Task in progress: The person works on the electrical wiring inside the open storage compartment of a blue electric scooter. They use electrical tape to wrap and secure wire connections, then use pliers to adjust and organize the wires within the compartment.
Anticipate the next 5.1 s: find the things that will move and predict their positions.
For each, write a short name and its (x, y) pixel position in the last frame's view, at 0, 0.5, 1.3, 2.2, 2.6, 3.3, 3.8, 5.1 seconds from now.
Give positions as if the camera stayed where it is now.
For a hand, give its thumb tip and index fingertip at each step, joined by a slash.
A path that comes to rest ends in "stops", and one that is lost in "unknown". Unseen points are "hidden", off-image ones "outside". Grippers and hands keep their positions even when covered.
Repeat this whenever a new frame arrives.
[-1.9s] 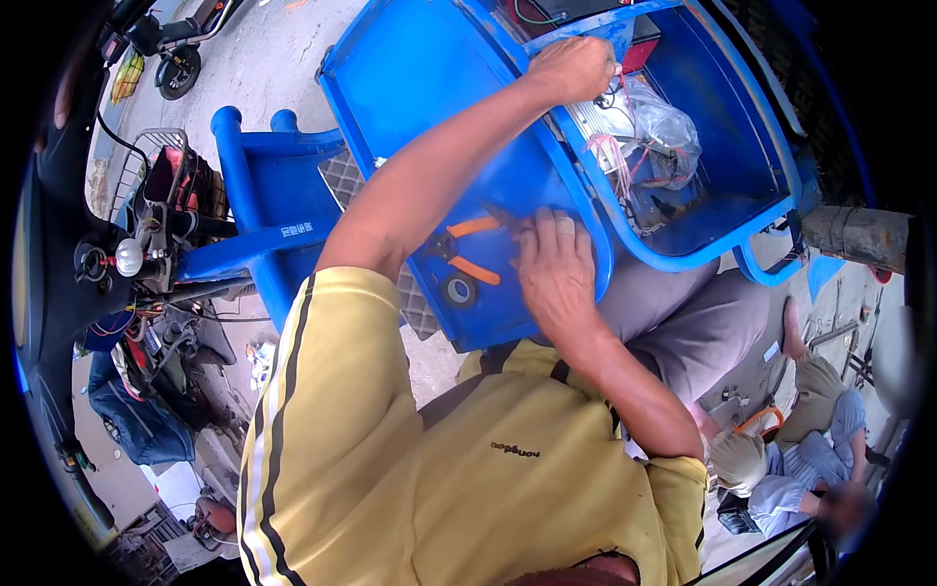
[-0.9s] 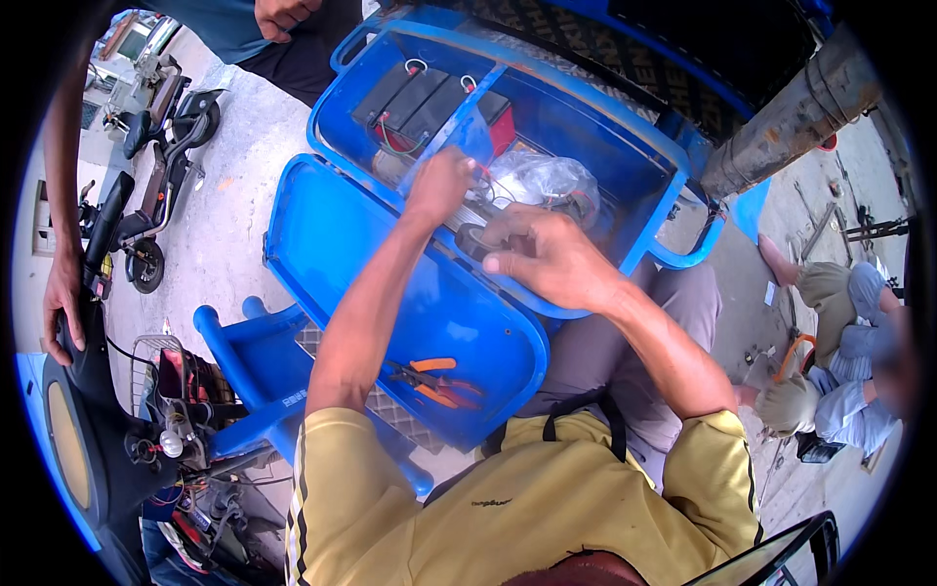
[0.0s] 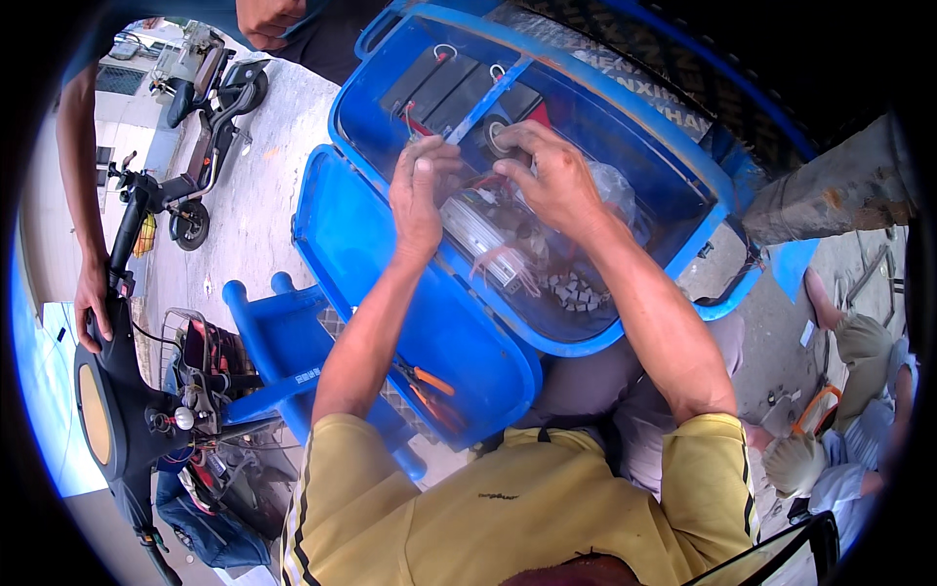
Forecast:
black electrical tape roll: (499, 138) (467, 163) (416, 159) (450, 158) (456, 160) (466, 155) (472, 160) (482, 157)
left hand: (427, 156)/(438, 139) (486, 188)/(456, 140) (420, 165)/(395, 144) (471, 175)/(428, 141) (472, 175)/(448, 143) (472, 176)/(448, 146) (481, 183)/(453, 153) (487, 184)/(464, 162)
right hand: (501, 167)/(500, 143) (481, 190)/(472, 166) (512, 181)/(510, 176) (495, 175)/(481, 146) (481, 190)/(468, 162) (480, 185)/(477, 164) (491, 186)/(479, 166) (497, 185)/(484, 165)

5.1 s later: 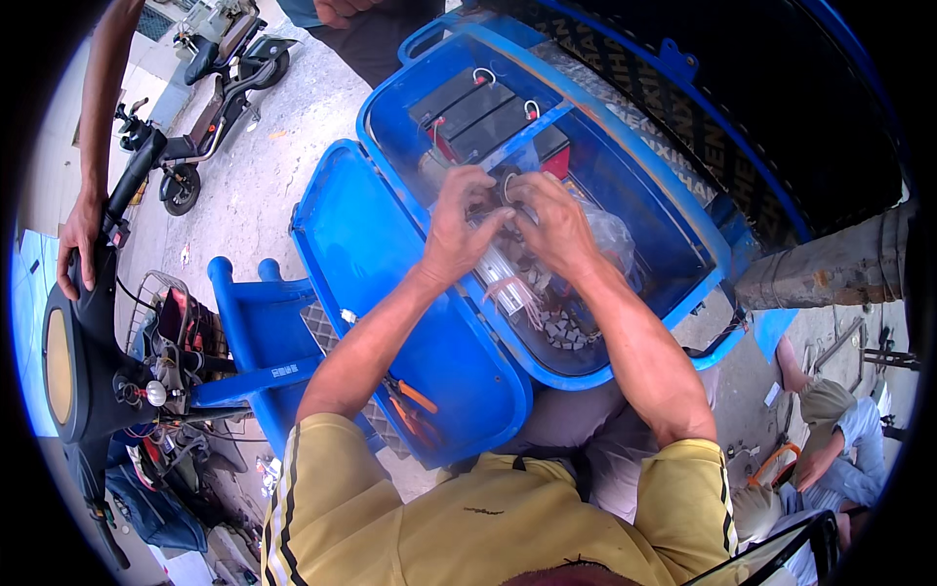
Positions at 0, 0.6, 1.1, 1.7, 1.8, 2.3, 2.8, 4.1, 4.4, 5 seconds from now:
black electrical tape roll: (511, 188) (515, 188) (514, 189) (515, 190) (515, 190) (514, 189) (513, 185) (515, 187) (514, 188) (519, 217)
bundle of red and black wires: hidden hidden hidden hidden hidden hidden (493, 209) (498, 214) (501, 216) (514, 197)
left hand: (510, 214)/(494, 189) (511, 214)/(499, 187) (509, 213)/(496, 188) (507, 213)/(498, 187) (504, 211)/(496, 188) (504, 212)/(496, 191) (493, 201)/(488, 186) (493, 203)/(491, 190) (492, 200)/(487, 190) (500, 194)/(496, 189)
right hand: (518, 216)/(511, 195) (517, 215)/(511, 196) (516, 215)/(512, 197) (514, 216)/(512, 197) (514, 216)/(511, 197) (514, 215)/(512, 197) (526, 215)/(518, 195) (525, 214)/(520, 197) (523, 214)/(521, 193) (538, 207)/(535, 192)

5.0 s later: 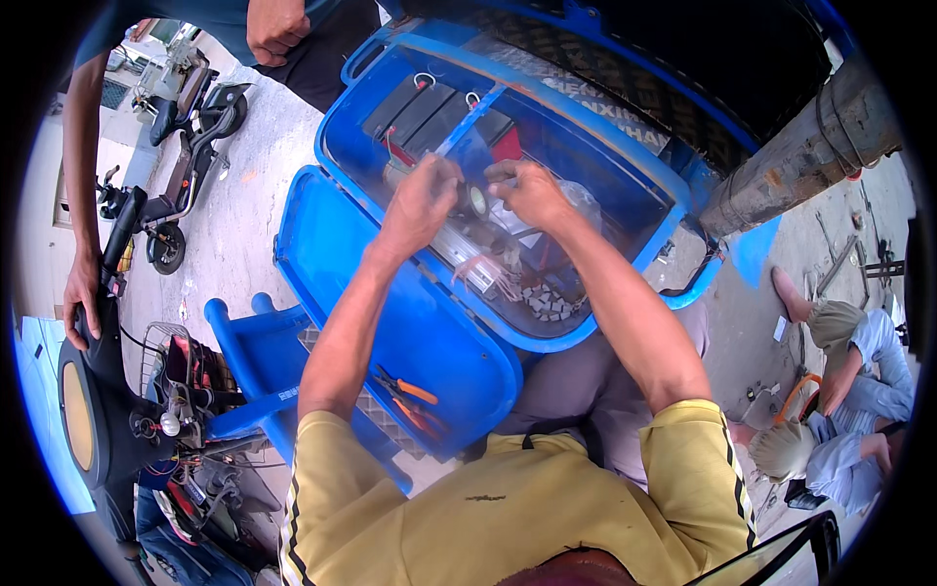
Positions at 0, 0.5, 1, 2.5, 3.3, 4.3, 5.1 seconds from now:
black electrical tape roll: (474, 201) (477, 225) (482, 215) (503, 205) (489, 195) (488, 203) (490, 206)
bundle of red and black wires: (466, 183) (475, 196) (472, 196) (475, 197) (469, 196) (469, 196) (476, 206)
left hand: (453, 183)/(448, 179) (464, 203)/(461, 198) (466, 193)/(459, 190) (455, 185)/(458, 168) (462, 203)/(464, 179) (461, 203)/(469, 179) (465, 203)/(466, 204)
right hand: (494, 188)/(489, 176) (477, 200)/(475, 196) (486, 210)/(491, 201) (497, 196)/(490, 188) (484, 188)/(481, 187) (483, 206)/(473, 196) (484, 221)/(486, 203)

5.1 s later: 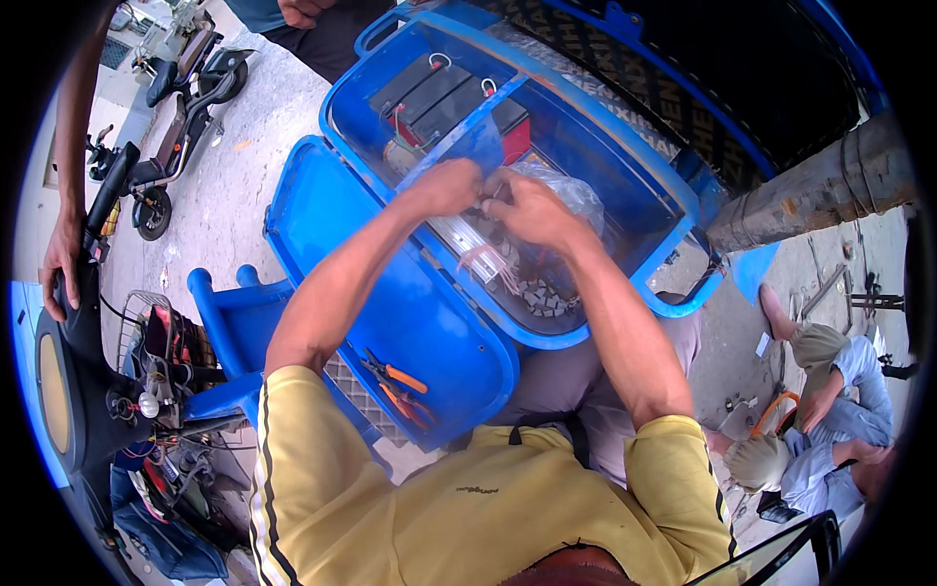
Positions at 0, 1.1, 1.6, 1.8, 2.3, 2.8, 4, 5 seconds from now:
black electrical tape roll: (498, 195) (486, 201) (485, 210) (490, 214) (517, 229) (531, 238) (536, 240) (439, 346)
bundle of red and black wires: (482, 193) (482, 181) (477, 191) (479, 187) (483, 179) (490, 190) (516, 208) (513, 209)
left hand: (470, 190)/(471, 191) (472, 181)/(467, 182) (473, 179)/(463, 180) (475, 175)/(464, 176) (477, 169)/(467, 170) (488, 182)/(490, 172) (510, 219)/(514, 205) (504, 215)/(514, 208)
right hand: (490, 210)/(493, 191) (483, 196)/(493, 185) (471, 205)/(480, 200) (482, 199)/(489, 199) (516, 222)/(520, 236) (527, 220)/(525, 234) (510, 205)/(510, 210) (440, 376)/(438, 362)

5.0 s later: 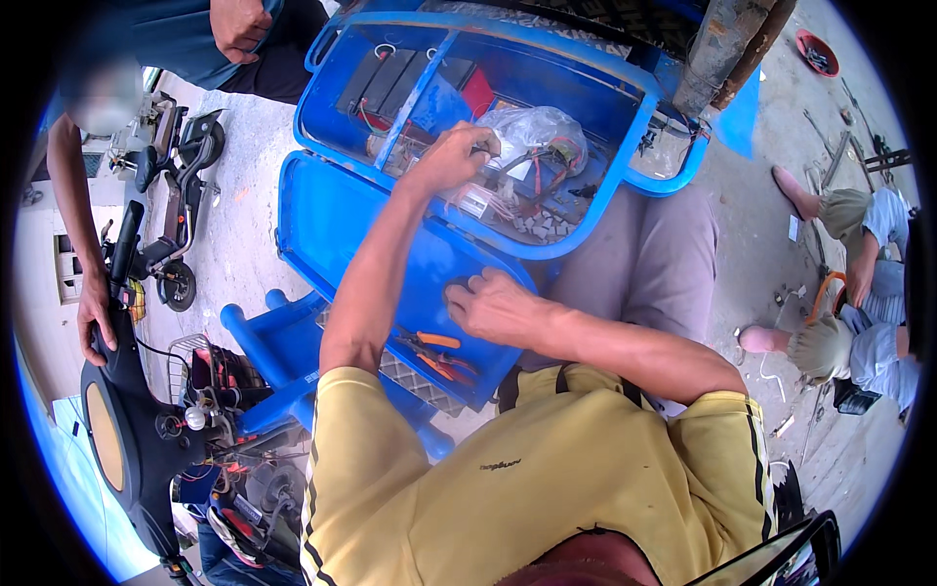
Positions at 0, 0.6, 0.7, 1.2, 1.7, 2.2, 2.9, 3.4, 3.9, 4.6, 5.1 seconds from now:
black electrical tape roll: (458, 297) (443, 323) stops
bundle of red and black wires: (490, 152) (491, 150) (490, 148) (460, 154) (468, 163) (454, 146) stops
left hand: (484, 160)/(491, 151) (481, 166)/(488, 143) (482, 166)/(489, 140) (447, 131)/(445, 131) (449, 148)/(447, 144) (439, 144)/(439, 142) (444, 145)/(432, 136) (443, 138)/(443, 148) (444, 134)/(448, 142) (448, 160)/(451, 152) (446, 148)/(440, 149)
right hand: (466, 325)/(460, 312) (490, 170)/(502, 151) (487, 169)/(500, 158) (488, 168)/(506, 166) (493, 170)/(501, 177) (455, 151)/(455, 144) stops

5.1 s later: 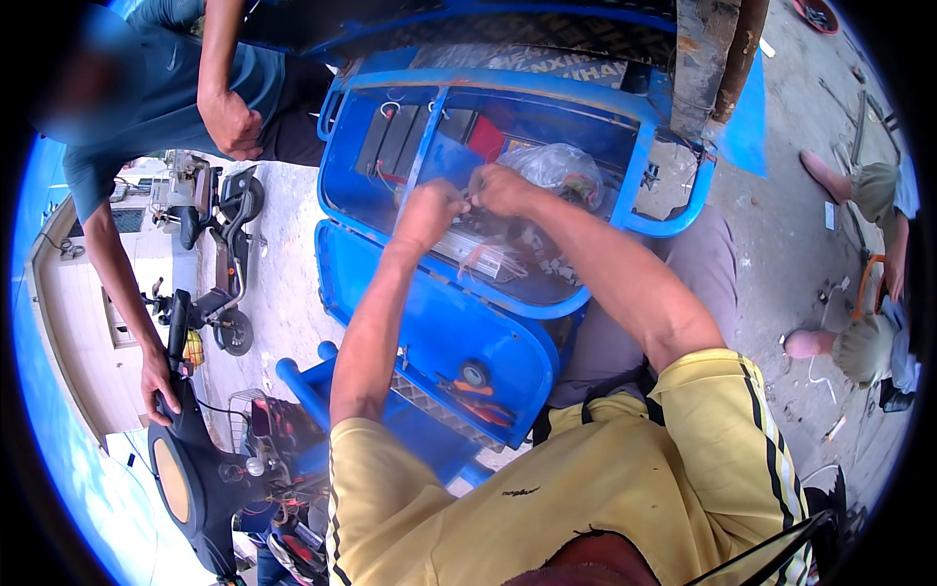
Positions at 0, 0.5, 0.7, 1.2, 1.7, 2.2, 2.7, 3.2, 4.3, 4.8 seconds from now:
left hand: (462, 202)/(457, 204) (462, 197)/(451, 194) (461, 203)/(450, 203) (460, 197)/(462, 196) (464, 212)/(465, 200) (458, 202)/(462, 197) (466, 200)/(457, 187) (465, 202)/(466, 199) (450, 197)/(447, 175) (465, 213)/(465, 203)

